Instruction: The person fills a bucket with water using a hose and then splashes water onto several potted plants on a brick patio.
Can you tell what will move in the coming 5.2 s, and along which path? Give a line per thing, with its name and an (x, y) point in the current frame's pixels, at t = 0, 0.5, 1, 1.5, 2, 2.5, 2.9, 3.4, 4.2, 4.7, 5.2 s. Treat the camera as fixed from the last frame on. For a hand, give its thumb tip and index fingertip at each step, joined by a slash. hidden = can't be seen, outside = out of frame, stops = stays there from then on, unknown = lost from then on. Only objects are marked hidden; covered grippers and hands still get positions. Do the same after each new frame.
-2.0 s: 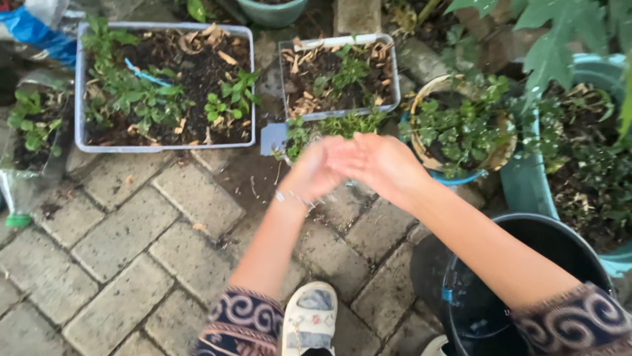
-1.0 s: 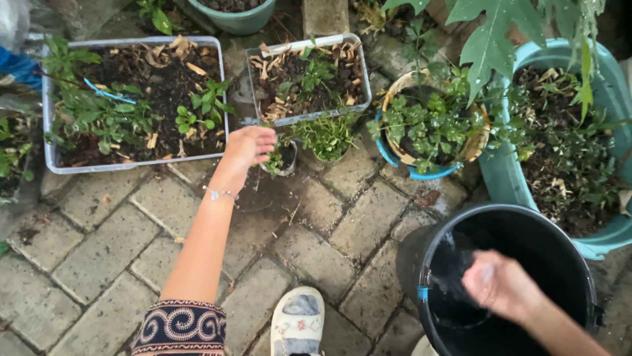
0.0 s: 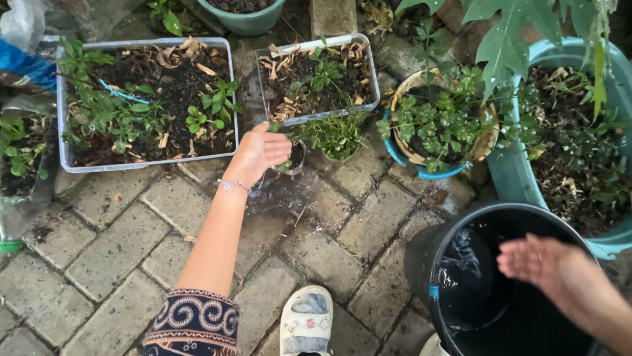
left hand: (263, 122)/(283, 135) (285, 123)/(297, 133) (340, 110)/(357, 130) (264, 160)/(261, 152) (262, 165)/(281, 165) (263, 137)/(284, 133) (272, 160)/(289, 157) (306, 130)/(329, 134) (243, 213)/(256, 211) (135, 250)/(134, 246) (204, 213)/(210, 212)
right hand: (533, 238)/(502, 249) (474, 266)/(474, 278) (409, 110)/(386, 128) (499, 263)/(481, 266) (478, 202)/(468, 211) (426, 177)/(409, 194) (498, 274)/(488, 278) (512, 150)/(476, 155) (494, 234)/(481, 240) (460, 228)/(452, 230) unknown

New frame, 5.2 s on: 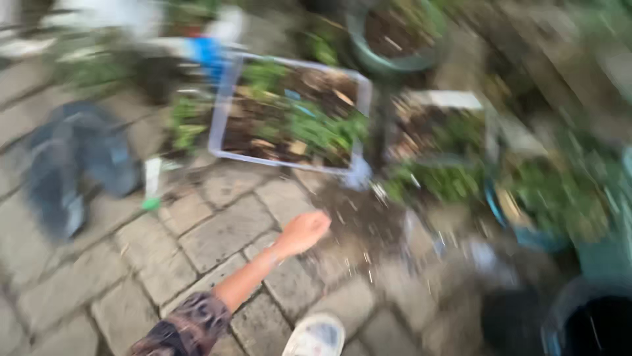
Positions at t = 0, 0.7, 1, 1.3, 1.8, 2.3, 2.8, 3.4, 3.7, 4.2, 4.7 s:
black plastic bucket: (583, 321) (583, 321) outside outside (412, 297) (280, 217) (280, 208) stops
left hand: (327, 222)/(327, 222) (506, 299)/(489, 288) (547, 298)/(524, 285) (515, 290)/(492, 282) (331, 268)/(317, 275) (212, 209)/(204, 213) (260, 183)/(258, 193) (271, 202)/(289, 199) (287, 174)/(303, 172) (185, 3)/(195, 2) (284, 149)/(295, 164)

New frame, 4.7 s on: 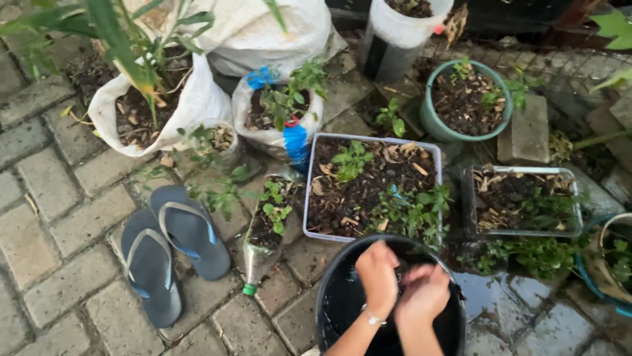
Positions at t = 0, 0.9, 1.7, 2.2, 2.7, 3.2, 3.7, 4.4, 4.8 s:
left hand: (381, 240)/(393, 256) (354, 221)/(375, 213) (387, 235)/(387, 255) (360, 275)/(371, 275) (292, 180)/(311, 164) (275, 142)/(290, 139) (370, 269)/(384, 276) (288, 167)/(296, 172) (246, 148)/(263, 140)
right hand: (434, 260)/(418, 269) (406, 219)/(385, 208) (428, 253)/(408, 264) (396, 287)/(380, 275) (353, 166)/(325, 159) (327, 122)/(301, 130) (397, 279)/(384, 273) (333, 157)/(304, 151) (311, 121)/(288, 125)

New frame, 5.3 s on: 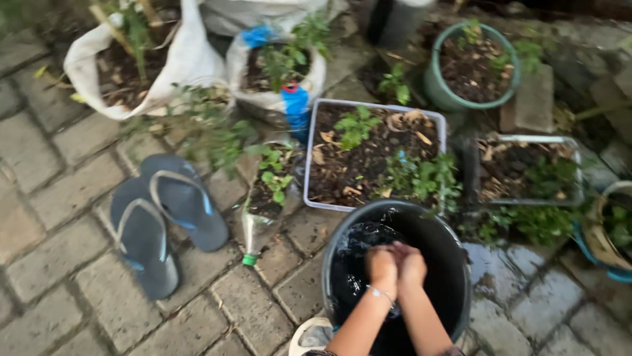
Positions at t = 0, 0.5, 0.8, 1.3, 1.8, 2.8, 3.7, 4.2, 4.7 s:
left hand: (380, 241)/(389, 246) (364, 221)/(389, 219) (304, 182)/(321, 179) (250, 154)/(257, 139) (249, 152)/(253, 145) (278, 186)/(279, 200) (256, 126)/(287, 132) (271, 133)/(299, 140) (274, 143)/(296, 152)
right hand: (404, 248)/(397, 245) (416, 221)/(403, 217) (353, 164)/(335, 166) (292, 118)/(275, 125) (294, 87)/(275, 109) (373, 228)/(371, 236) (383, 254)/(382, 263) (341, 174)/(327, 184) (375, 199)/(373, 225)

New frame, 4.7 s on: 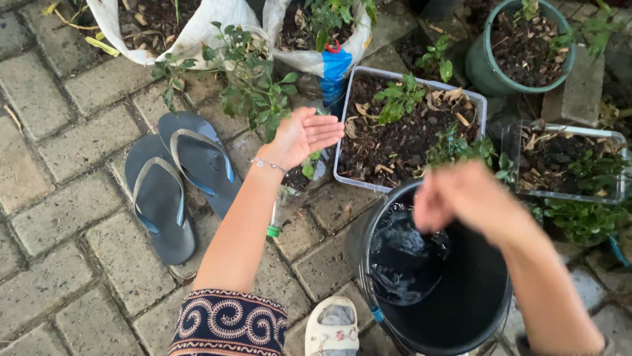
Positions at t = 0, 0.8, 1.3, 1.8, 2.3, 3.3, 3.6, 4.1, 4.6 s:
left hand: (311, 109)/(334, 121) (309, 83)/(334, 87) (306, 75)/(332, 80) (327, 80)/(351, 86) (474, 91)/(501, 118) (523, 107)/(542, 131) (509, 107)/(525, 133) (534, 120)/(554, 138) (519, 114)/(538, 139)
right hand: (427, 175)/(420, 203) (384, 98)/(363, 111) (427, 123)/(402, 147) (409, 244)/(393, 257) (537, 107)/(502, 135) (377, 252)/(380, 267) (430, 244)/(432, 273) (627, 106)/(583, 128) (465, 251)/(463, 255)

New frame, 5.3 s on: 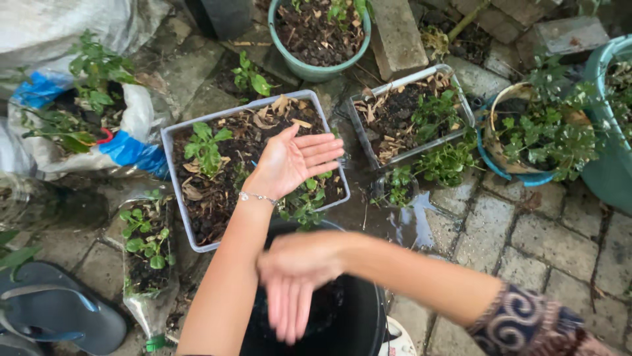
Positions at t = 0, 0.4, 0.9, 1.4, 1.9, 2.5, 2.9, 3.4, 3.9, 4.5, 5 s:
left hand: (296, 123)/(333, 136) (290, 129)/(318, 137) (212, 115)/(257, 116) (198, 178)/(220, 181) (179, 186)/(202, 177) (161, 212)/(188, 208) (167, 188)/(194, 181) (172, 191)/(184, 185) (176, 210)/(185, 206) (147, 213)/(159, 207) (127, 245)/(137, 242)
right hand: (269, 281)/(284, 318) (301, 161)/(293, 180) (280, 280)/(292, 277) (229, 265)/(241, 302) (258, 264)/(269, 268) (322, 259)/(318, 265) (182, 165)/(160, 174) (301, 251)/(301, 255) (253, 237)/(261, 249) (263, 244)/(264, 256) (291, 247)/(294, 259)

